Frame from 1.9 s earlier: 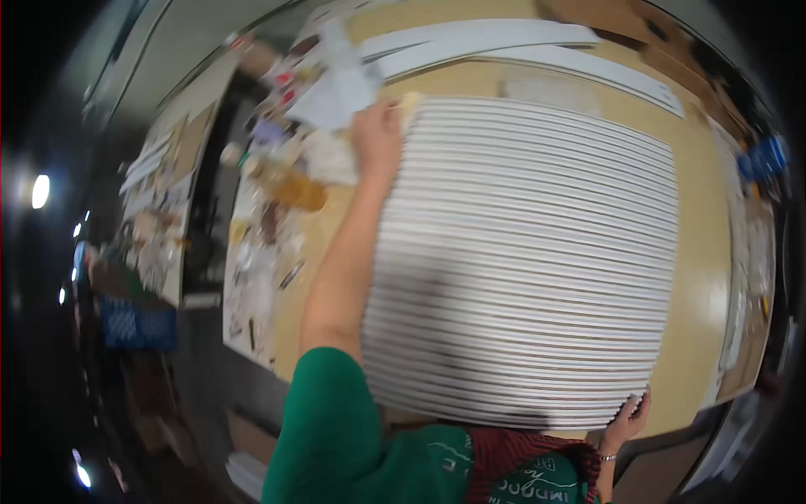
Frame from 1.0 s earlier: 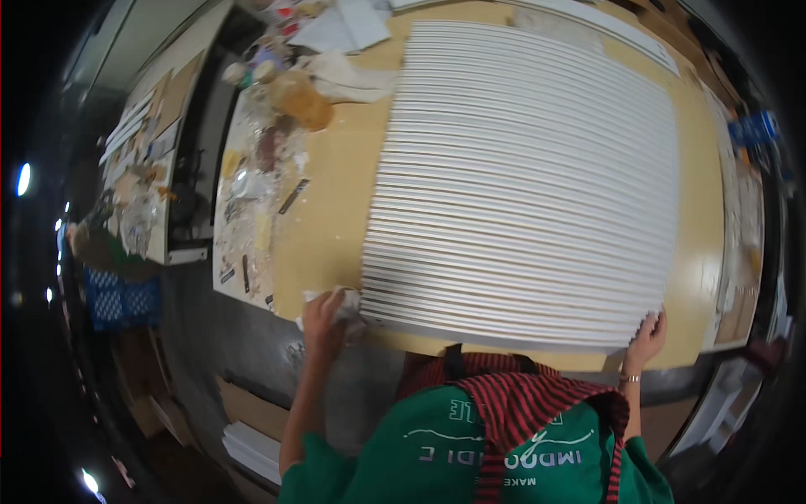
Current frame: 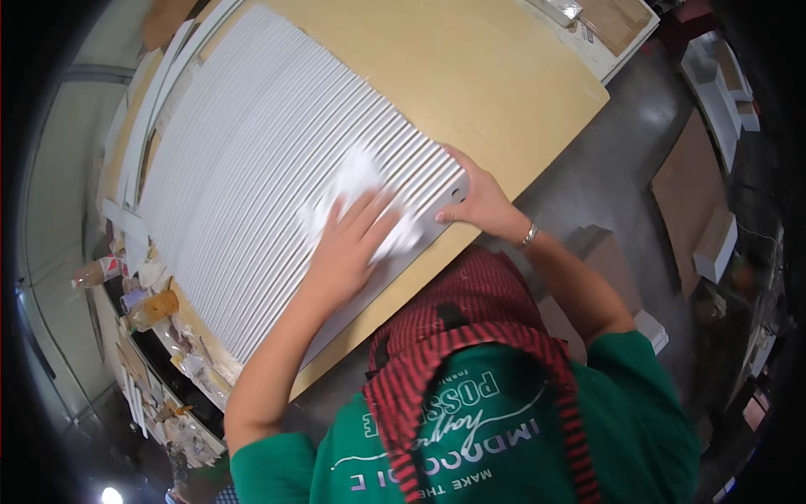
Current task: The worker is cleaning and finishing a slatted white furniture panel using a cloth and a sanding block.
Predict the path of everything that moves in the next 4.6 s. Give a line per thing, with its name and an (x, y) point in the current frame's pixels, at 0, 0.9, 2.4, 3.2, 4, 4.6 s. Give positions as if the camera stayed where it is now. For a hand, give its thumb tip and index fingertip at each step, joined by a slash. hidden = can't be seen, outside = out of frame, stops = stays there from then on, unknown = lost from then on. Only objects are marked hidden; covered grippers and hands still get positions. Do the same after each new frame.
white cloth rag: (359, 202) (335, 255) (300, 205) (335, 140) (232, 354) (232, 354)
left hand: (374, 253)/(394, 210) (363, 291)/(375, 254) (332, 231)/(334, 189) (382, 143)/(375, 129) (240, 349)/(225, 342) (231, 387)/(228, 393)
right hand: (437, 215)/(442, 149) (439, 215)/(434, 140) (427, 216)/(428, 141) (393, 166)/(392, 111) (435, 141)/(429, 103) (462, 119)/(460, 87)

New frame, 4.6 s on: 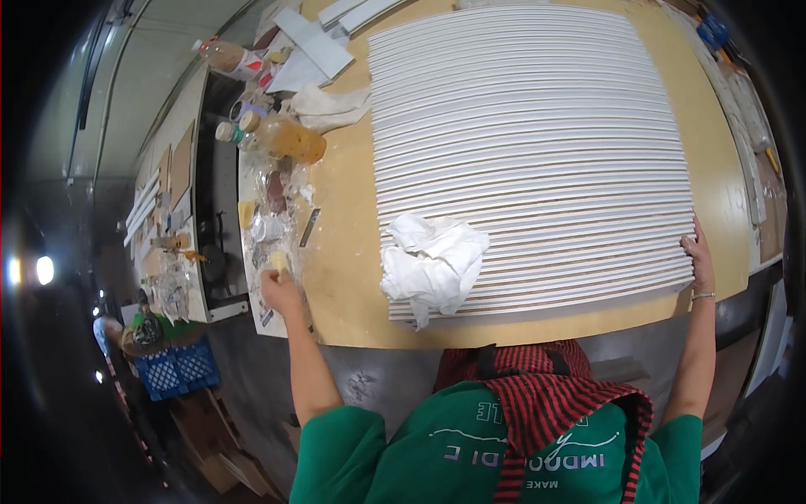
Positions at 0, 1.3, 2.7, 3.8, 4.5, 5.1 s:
white cloth rag: (432, 265) (432, 265) (432, 265) (432, 265) (432, 265) (639, 249)
yellow sanding sponge block: (278, 263) (701, 218) (679, 206) (513, 194) (289, 286) (289, 286)
left hand: (288, 271)/(280, 274) (660, 203)/(680, 210) (651, 207)/(670, 204) (497, 226)/(508, 205) (397, 277)/(378, 229) (655, 275)/(679, 260)
right hand: (684, 238)/(688, 214) (665, 235)/(668, 194) (658, 230)/(665, 194) (670, 234)/(675, 204) (688, 271)/(705, 231) (659, 281)/(683, 245)

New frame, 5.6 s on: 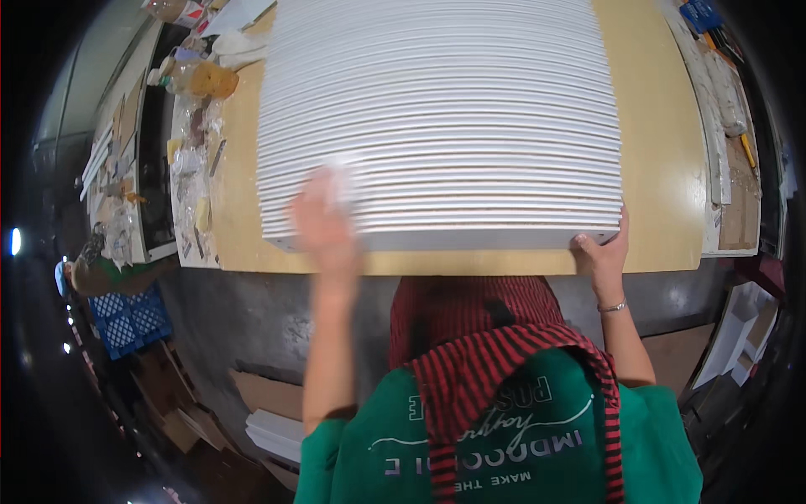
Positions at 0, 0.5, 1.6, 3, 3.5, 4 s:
white cloth rag: (335, 189) (431, 158) (233, 97) (567, 25) outside outside
left hand: (341, 205)/(333, 179) (378, 163)/(379, 134) (237, 105)/(240, 93) (308, 44)/(298, 22) (298, 50)/(290, 28) (302, 47)/(295, 25)
right hand: (576, 233)/(612, 197) (581, 235)/(615, 199) (583, 84)/(591, 41) (575, 29)/(555, 13) (431, 14)/outside outside

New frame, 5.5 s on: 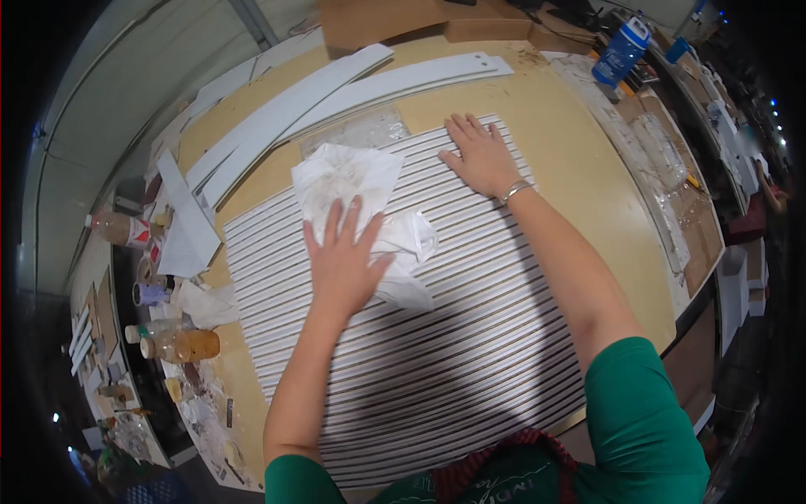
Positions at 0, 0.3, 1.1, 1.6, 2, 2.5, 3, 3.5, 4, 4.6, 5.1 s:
white cloth rag: (365, 220) (410, 175) (217, 232) (183, 291) (321, 258) (357, 300) (337, 374) stops
yellow sanding sponge block: (233, 455) (233, 455) (233, 455) (233, 455) (233, 455) (233, 455) (233, 455) (231, 451) (210, 334) (220, 234) (222, 224)
left hand: (383, 253)/(377, 216) (395, 190)/(406, 159) (206, 244)/(201, 233) (177, 291)/(171, 286) (316, 282)/(315, 252) (333, 318)/(354, 297) (311, 405)/(296, 385) (235, 461)/(229, 457) (218, 349)/(204, 336) (218, 247)/(218, 233) (220, 238)/(219, 224)

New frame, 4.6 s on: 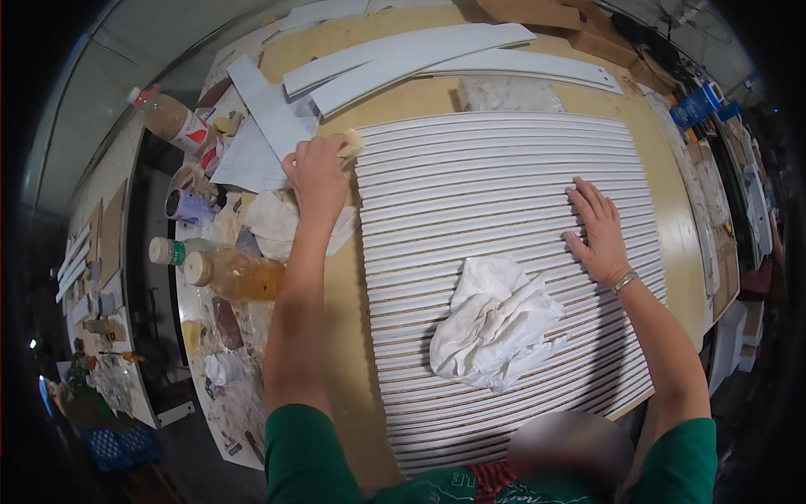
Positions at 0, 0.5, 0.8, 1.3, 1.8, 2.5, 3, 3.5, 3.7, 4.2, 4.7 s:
yellow sanding sponge block: (346, 144) (347, 134) (329, 132) (331, 261) (376, 422) (268, 401) (253, 392) (243, 380) (238, 384) (243, 384) (251, 380)
left hand: (336, 159)/(345, 141) (337, 150)/(344, 133) (321, 149)/(325, 130) (319, 274)/(316, 237) (362, 408)/(355, 378) (218, 378)/(217, 377) (208, 370)/(204, 366) (213, 385)/(212, 384) (218, 388)/(218, 382) (226, 389)/(225, 385) (211, 369)/(209, 366)
right hand: (567, 238)/(572, 192) (567, 238)/(572, 192) (567, 238)/(571, 192) (564, 231)/(567, 190) (398, 412)/(372, 380) (278, 390)/(271, 379) (261, 380)/(263, 375) (251, 367)/(245, 361) (244, 371)/(238, 365) (249, 370)/(242, 367) (256, 366)/(253, 357)

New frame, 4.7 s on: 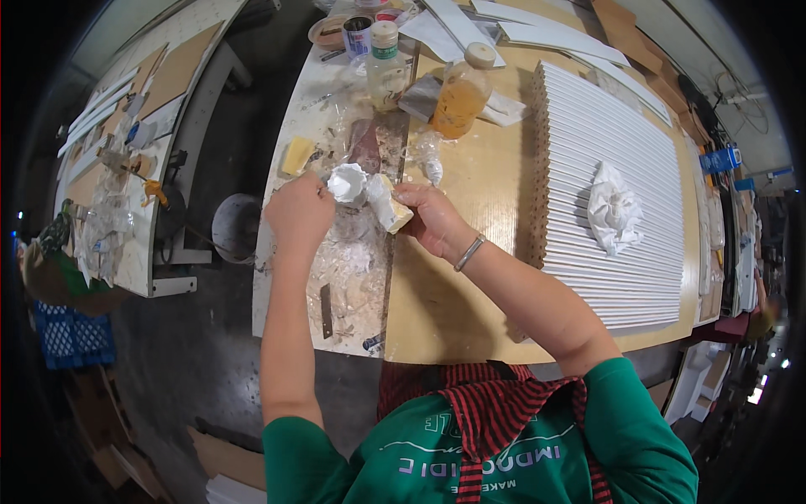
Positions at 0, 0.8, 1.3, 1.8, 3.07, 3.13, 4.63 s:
white cloth rag: (613, 208) (613, 208) (613, 208) (613, 208) (655, 198) stops
yellow sanding sponge block: (388, 204) (377, 196) (379, 198) (383, 206) (523, 98) (518, 89) (522, 73)
thin metal putty blade: (346, 197) (328, 197) (347, 199) (327, 200) hidden hidden hidden
left hand: (319, 190)/(314, 187) (314, 215)/(314, 210) (332, 216)/(333, 212) (311, 208)/(313, 208) (520, 102)/(514, 91) (517, 92)/(511, 80) (511, 80)/(522, 69)
right hand: (396, 193)/(383, 189) (383, 187)/(370, 184) (386, 187)/(375, 183) (390, 201)/(378, 191) (647, 204)/(649, 189) (649, 196)/(651, 181) (643, 193)/(644, 179)

